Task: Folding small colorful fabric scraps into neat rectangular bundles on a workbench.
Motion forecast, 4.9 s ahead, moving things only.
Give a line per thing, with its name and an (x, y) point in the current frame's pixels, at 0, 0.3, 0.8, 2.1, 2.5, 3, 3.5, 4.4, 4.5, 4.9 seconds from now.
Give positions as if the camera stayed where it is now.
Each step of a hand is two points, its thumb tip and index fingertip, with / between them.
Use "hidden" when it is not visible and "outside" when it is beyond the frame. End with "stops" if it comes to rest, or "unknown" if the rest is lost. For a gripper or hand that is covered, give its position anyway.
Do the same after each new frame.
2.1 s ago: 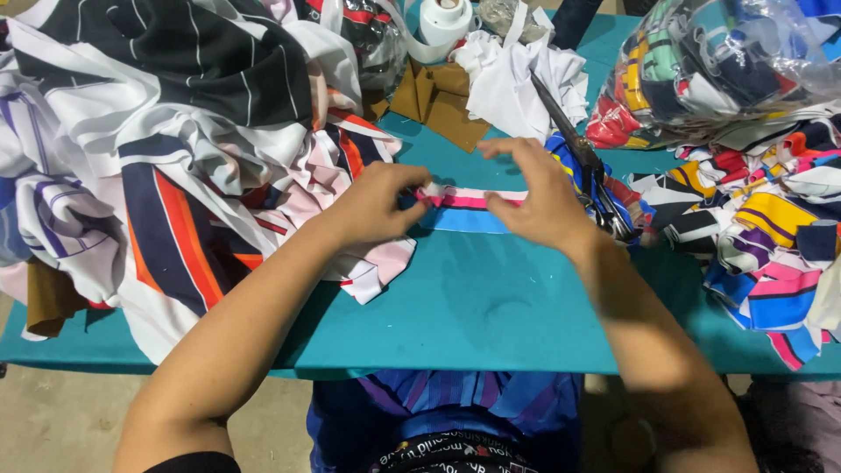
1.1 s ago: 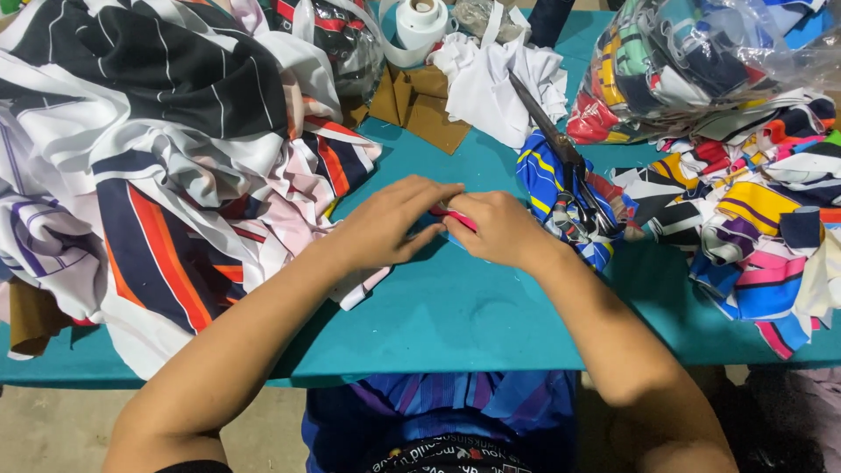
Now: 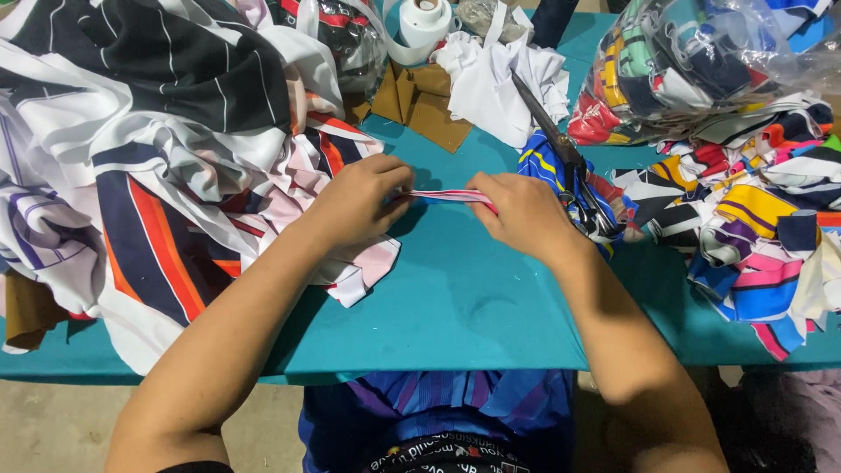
pink and blue striped fabric scraps: (447, 197) (437, 189) (441, 189) (424, 216) (449, 206) (446, 211) (447, 205) (454, 193) (453, 192) (447, 198)
left hand: (406, 203)/(409, 192) (407, 193)/(419, 171) (394, 188)/(401, 173) (430, 190)/(430, 207) (431, 211)/(438, 208) (432, 212)/(436, 206) (427, 210)/(428, 198) (427, 206)/(432, 198) (426, 208)/(431, 202) (425, 203)/(434, 181)
right hand: (474, 206)/(475, 194) (474, 202)/(476, 196) (487, 201)/(485, 192) (427, 213)/(429, 197) (451, 211)/(441, 166) (449, 219)/(449, 208) (464, 214)/(458, 209) (475, 189)/(474, 180) (474, 192)/(472, 182) (467, 203)/(459, 192)

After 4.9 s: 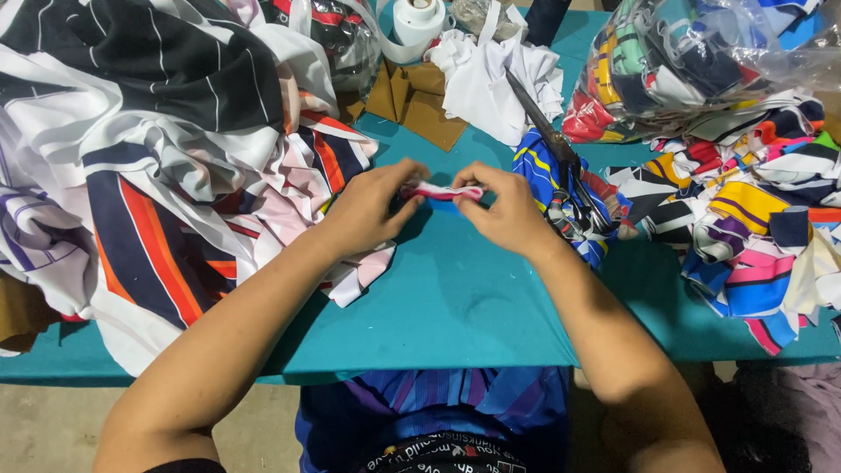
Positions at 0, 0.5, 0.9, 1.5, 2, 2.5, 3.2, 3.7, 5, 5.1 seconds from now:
pink and blue striped fabric scraps: (442, 196) (444, 204) (446, 202) (480, 190) (449, 203) (445, 216) (440, 217) (442, 212) (436, 211) (434, 216)
left hand: (420, 200)/(428, 179) (422, 209)/(426, 201) (423, 207)/(420, 204) (435, 210)/(428, 204) (432, 213)/(434, 204) (427, 190)/(425, 194) (429, 199)/(424, 198) (436, 212)/(428, 206) (431, 202)/(432, 194) (427, 199)/(431, 191)
right hand: (461, 201)/(453, 190) (464, 203)/(458, 194) (464, 195)/(460, 183) (487, 177)/(478, 174) (446, 202)/(439, 196) (444, 212)/(440, 197) (439, 199)/(434, 209) (440, 195)/(442, 210) (440, 204)/(434, 184) (445, 201)/(432, 185)

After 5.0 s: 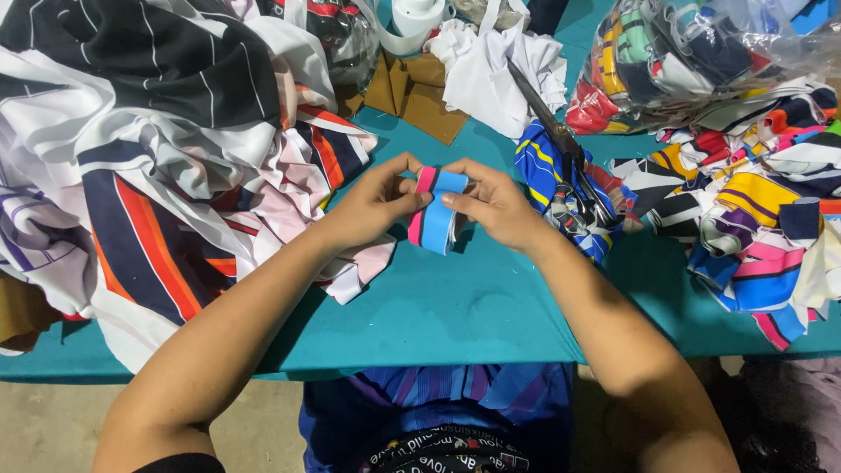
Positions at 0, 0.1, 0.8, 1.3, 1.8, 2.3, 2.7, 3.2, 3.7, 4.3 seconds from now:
right hand: (440, 202)/(434, 182) (445, 199)/(432, 183) (444, 187)/(431, 186) (442, 194)/(434, 201) (439, 194)/(435, 205) (440, 200)/(438, 209) (440, 202)/(437, 210) (439, 207)/(434, 209) (437, 212)/(433, 208) (442, 200)/(433, 185)

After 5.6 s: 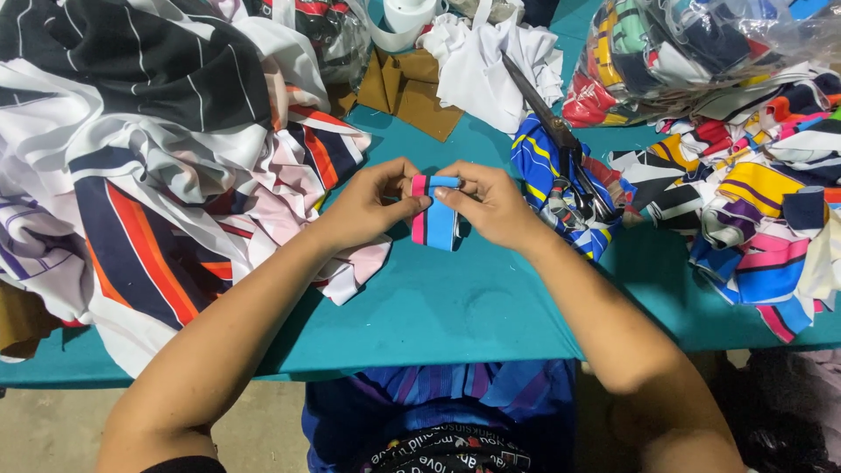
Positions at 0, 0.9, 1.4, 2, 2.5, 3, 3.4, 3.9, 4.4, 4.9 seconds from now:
pink and blue striped fabric scraps: (435, 210) (434, 210) (432, 209) (433, 208) (434, 211) (432, 212) (432, 213) (431, 214) (435, 218) (439, 192)
right hand: (437, 193)/(426, 189) (431, 209)/(426, 196) (435, 208)/(424, 192) (441, 200)/(427, 191) (445, 198)/(435, 184) (439, 197)/(430, 193) (436, 201)/(427, 198) (440, 198)/(432, 191) (433, 214)/(427, 202) (453, 174)/(455, 165)

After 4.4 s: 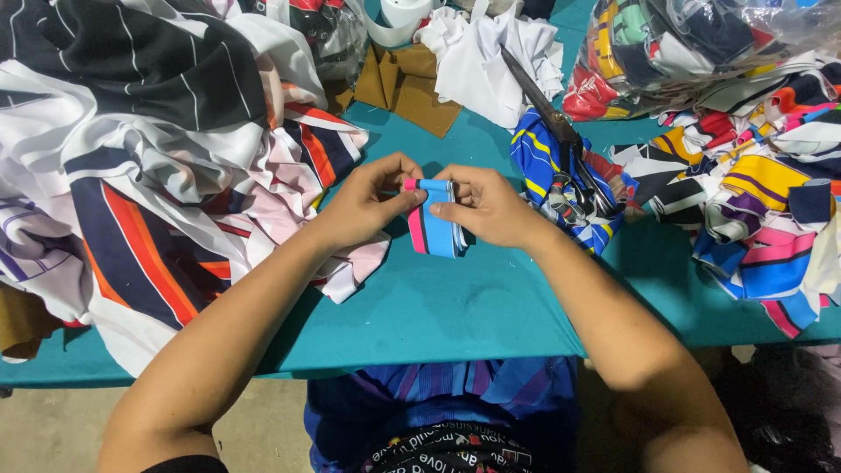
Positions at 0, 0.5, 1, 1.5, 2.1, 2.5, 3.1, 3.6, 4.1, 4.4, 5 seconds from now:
pink and blue striped fabric scraps: (432, 215) (436, 188) (433, 207) (426, 182) (445, 190) (439, 185) (441, 162) (422, 207) stops
left hand: (423, 193)/(426, 188) (422, 192)/(425, 186) (433, 195)/(447, 194) (414, 176)/(416, 169) (418, 182)/(430, 164) (402, 161)/(414, 146) (411, 172)/(408, 166) (426, 190)/(427, 182) (425, 187)/(427, 181) (422, 189)/(431, 180) (417, 186)/(422, 180)
right hand: (430, 211)/(424, 199) (450, 170)/(452, 161) (428, 205)/(426, 179) (440, 177)/(444, 157) (422, 197)/(436, 179) (442, 177)/(434, 172) (479, 145)/(469, 149) (426, 207)/(421, 174) (426, 187)/(429, 184) (432, 188)/(430, 171) (443, 192)/(428, 180)

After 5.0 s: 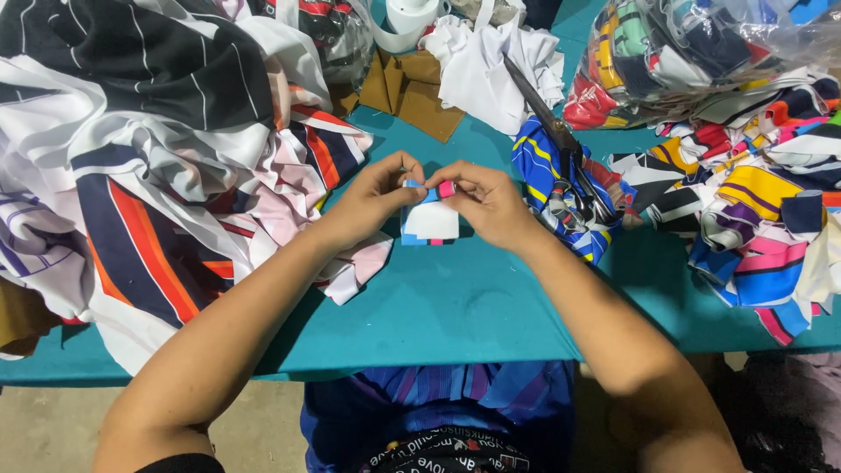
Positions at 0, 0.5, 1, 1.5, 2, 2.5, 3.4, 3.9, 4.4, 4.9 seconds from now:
pink and blue striped fabric scraps: (430, 210) (434, 197) (429, 200) (430, 215) (438, 192) (457, 186) hidden hidden hidden hidden
black and white fabric scrap: (661, 188) (661, 188) (661, 188) (661, 188) (661, 188) (661, 188) (661, 188) (669, 192) (678, 196) (683, 209)
left hand: (421, 191)/(425, 185) (426, 204)/(434, 192) (421, 199)/(426, 181) (444, 217)/(452, 201) (432, 203)/(434, 179) (456, 186)/(459, 167) (498, 211)/(498, 211) (498, 209)/(497, 209) (613, 199)/(615, 187) (669, 198)/(694, 189)
right hand: (446, 197)/(432, 184) (443, 191)/(447, 179) (444, 199)/(432, 183) (431, 186)/(429, 163) (444, 194)/(444, 179) (462, 194)/(465, 165) outside (677, 191)/(635, 202) (734, 203)/(723, 180) (669, 214)/(699, 193)

